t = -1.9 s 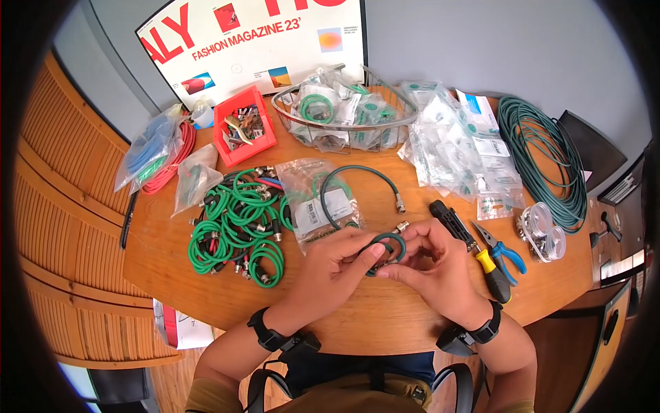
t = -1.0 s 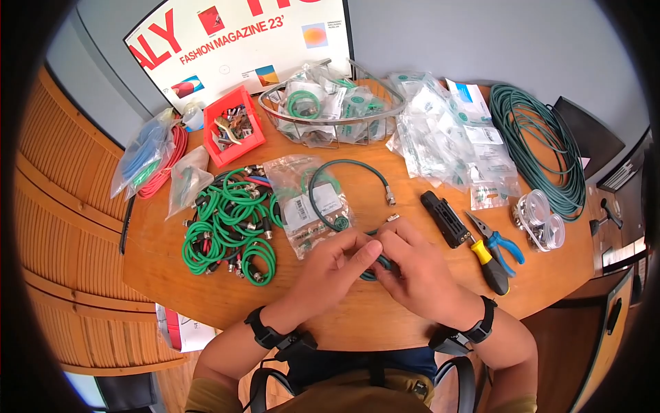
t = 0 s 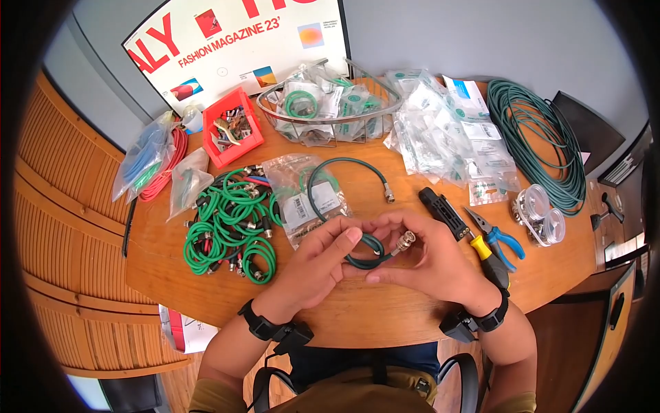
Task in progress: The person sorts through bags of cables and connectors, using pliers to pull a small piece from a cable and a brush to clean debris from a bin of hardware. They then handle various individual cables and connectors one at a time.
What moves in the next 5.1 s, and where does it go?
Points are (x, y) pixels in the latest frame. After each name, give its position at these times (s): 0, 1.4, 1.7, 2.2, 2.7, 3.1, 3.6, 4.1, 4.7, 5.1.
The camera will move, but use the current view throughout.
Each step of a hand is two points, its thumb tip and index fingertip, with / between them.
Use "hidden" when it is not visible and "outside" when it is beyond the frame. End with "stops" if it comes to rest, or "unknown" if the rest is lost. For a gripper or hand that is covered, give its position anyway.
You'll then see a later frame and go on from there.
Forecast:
dark green cable with metal connectors: (367, 250) (366, 218) (365, 219) (379, 237) (375, 233) (379, 224) (368, 229) (366, 227) (344, 290) (377, 212)
clear plastic bag with white label: (304, 196) (304, 196) (304, 196) (304, 196) (304, 196) (304, 196) (298, 195) (271, 170) (297, 221) (337, 219)
left hand: (353, 229)/(372, 232) (354, 237)/(357, 206) (348, 226)/(357, 197) (367, 244)/(377, 218) (358, 235)/(366, 209) (361, 239)/(363, 204) (311, 211)/(297, 174) (275, 190)/(266, 191) (293, 215)/(289, 185) (337, 234)/(344, 198)
right hand: (370, 274)/(373, 231) (394, 223)/(383, 224) (399, 216)/(381, 202) (391, 229)/(376, 205) (390, 233)/(381, 219) (395, 221)/(386, 211) (386, 232)/(378, 211) (384, 237)/(377, 209) (372, 302)/(350, 270) (388, 245)/(387, 213)

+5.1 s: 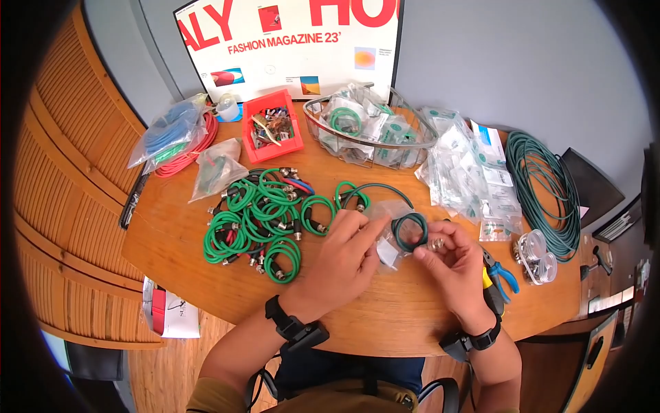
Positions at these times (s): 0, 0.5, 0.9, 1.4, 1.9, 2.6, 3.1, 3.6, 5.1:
dark green cable with metal connectors: (410, 232) (405, 245) (401, 250) (403, 249) (390, 261) (378, 259) (385, 248) (386, 231) hidden
clear plastic bag with white label: (388, 232) (390, 246) (390, 254) (394, 257) (381, 266) (369, 269) (378, 260) (386, 249) (384, 104)
left hand: (371, 246)/(387, 216) (380, 255)/(396, 220) (385, 248)/(381, 199) (386, 243)/(398, 232) (388, 258)/(395, 241) (374, 245)/(384, 246) (384, 242)/(391, 239) (378, 235)/(388, 230) (317, 205)/(314, 200)
right hand: (415, 262)/(419, 235) (416, 258)/(414, 235) (419, 257)/(423, 235) (417, 257)/(419, 249) (412, 270)/(406, 254) (407, 285)/(403, 276) (415, 268)/(418, 259) (425, 252)/(440, 236) (412, 179)/(421, 161)

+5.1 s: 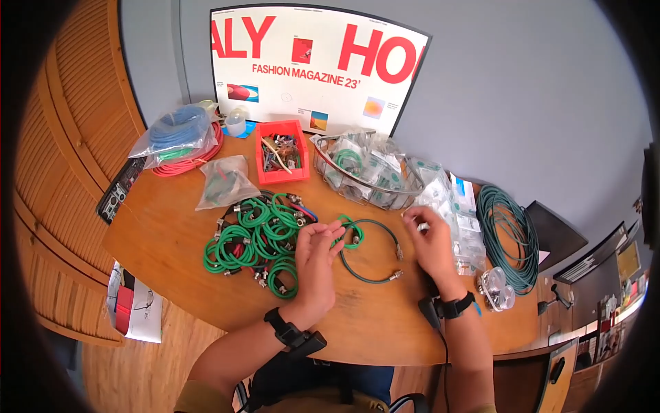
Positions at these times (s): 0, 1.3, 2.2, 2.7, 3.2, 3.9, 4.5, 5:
dark green cable with metal connectors: (366, 248) (428, 234) (379, 281) (378, 275) (393, 280) (399, 265) (399, 261) (390, 260)
left hand: (330, 232)/(327, 227) (386, 276)/(392, 268) (351, 239)/(359, 261) (342, 227)/(351, 249) (358, 242)/(353, 259) (384, 267)/(386, 271) (373, 258)/(377, 256) (360, 247)/(366, 248)
right hand: (405, 220)/(412, 206) (443, 247)/(441, 240) (395, 290)/(393, 281) (400, 295)/(388, 293) (417, 288)/(398, 292) (421, 265)/(403, 263) (424, 263)/(404, 263) (412, 266)/(394, 266)

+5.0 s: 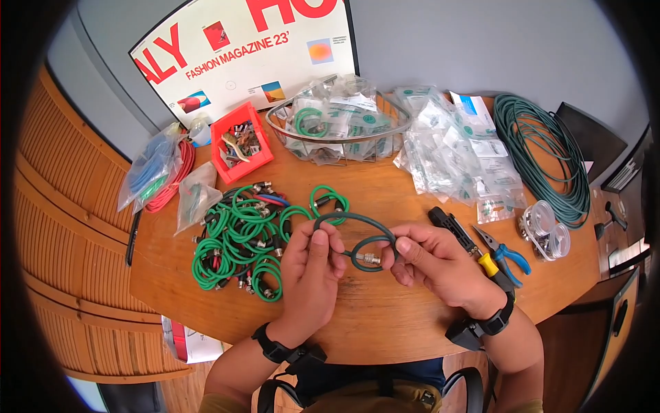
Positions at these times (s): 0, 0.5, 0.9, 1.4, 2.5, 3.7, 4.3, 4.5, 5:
dark green cable with metal connectors: (363, 240) (370, 241) (368, 238) (371, 239) (370, 249) (371, 264) (347, 234) (348, 231) (363, 237)
left hand: (319, 230)/(330, 229) (341, 234)/(359, 227) (373, 259)/(371, 226) (375, 272)/(348, 206) (359, 250)/(358, 228) (358, 246)/(363, 236) (326, 230)/(335, 206) (330, 231)/(337, 205) (344, 238)/(350, 211)
right hand: (402, 240)/(378, 243) (398, 245)/(379, 240) (392, 249)/(378, 237) (393, 248)/(383, 239) (390, 252)/(377, 239) (396, 242)/(376, 244) (404, 231)/(407, 203) (409, 226)/(417, 199) (408, 230)/(404, 199)

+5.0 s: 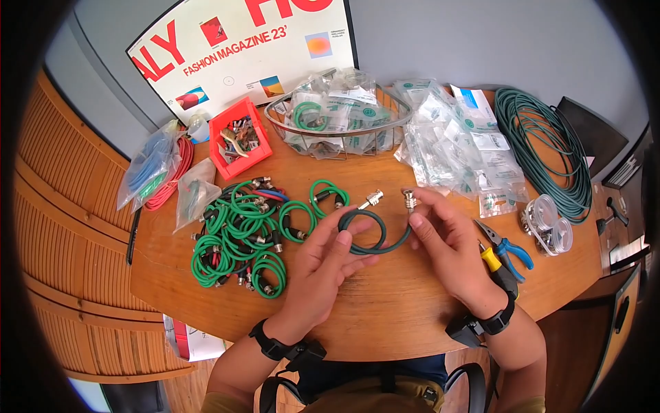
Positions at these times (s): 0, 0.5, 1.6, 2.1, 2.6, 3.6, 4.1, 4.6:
dark green cable with metal connectors: (364, 231) (372, 237) (366, 234) (377, 239) (371, 234) (375, 235) (379, 248) (382, 249)
left hand: (345, 233)/(351, 206) (352, 237)/(358, 213) (353, 236)/(361, 212) (371, 256)/(377, 225) (361, 248)/(368, 217) (370, 252)/(361, 211) (377, 255)/(378, 223) (378, 256)/(382, 238)
right hand: (410, 224)/(406, 193) (409, 245)/(391, 215) (398, 241)/(399, 225) (393, 248)/(403, 220) (392, 256)/(405, 223) (396, 246)/(403, 218) (397, 245)/(402, 227) (405, 246)/(407, 230)

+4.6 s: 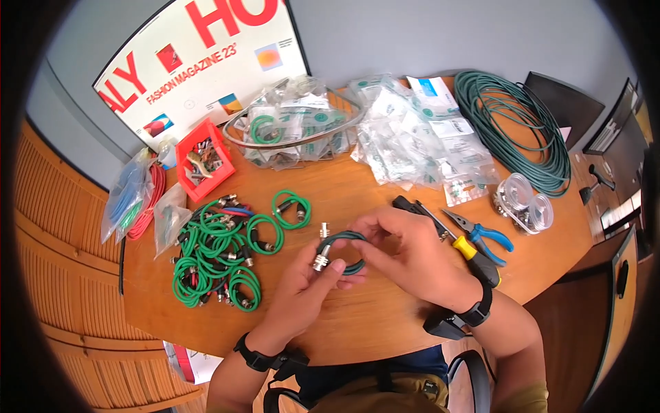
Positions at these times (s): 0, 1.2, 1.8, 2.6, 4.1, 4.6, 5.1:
dark green cable with metal connectors: (341, 253) hidden (335, 249) (358, 238) (363, 244) (368, 234) (362, 239)
clear plastic bag with green print: hidden (298, 235) (297, 237) (305, 244) (306, 238) (316, 252) (315, 252)
clear plastic bag with white label: hidden (302, 224) (372, 203) (424, 134) stops
left hand: (340, 259)/(344, 241) (308, 240)/(315, 220) (297, 239)/(317, 223) (319, 260)/(328, 231) (283, 238)/(302, 221) (275, 231)/(311, 222) (277, 230)/(311, 224)
right hand: (362, 247)/(363, 231) (356, 291)/(335, 276) (404, 196)/(400, 182) (354, 248)/(341, 233) (371, 223)/(357, 223) (373, 219)/(364, 206) (368, 232)/(359, 213)

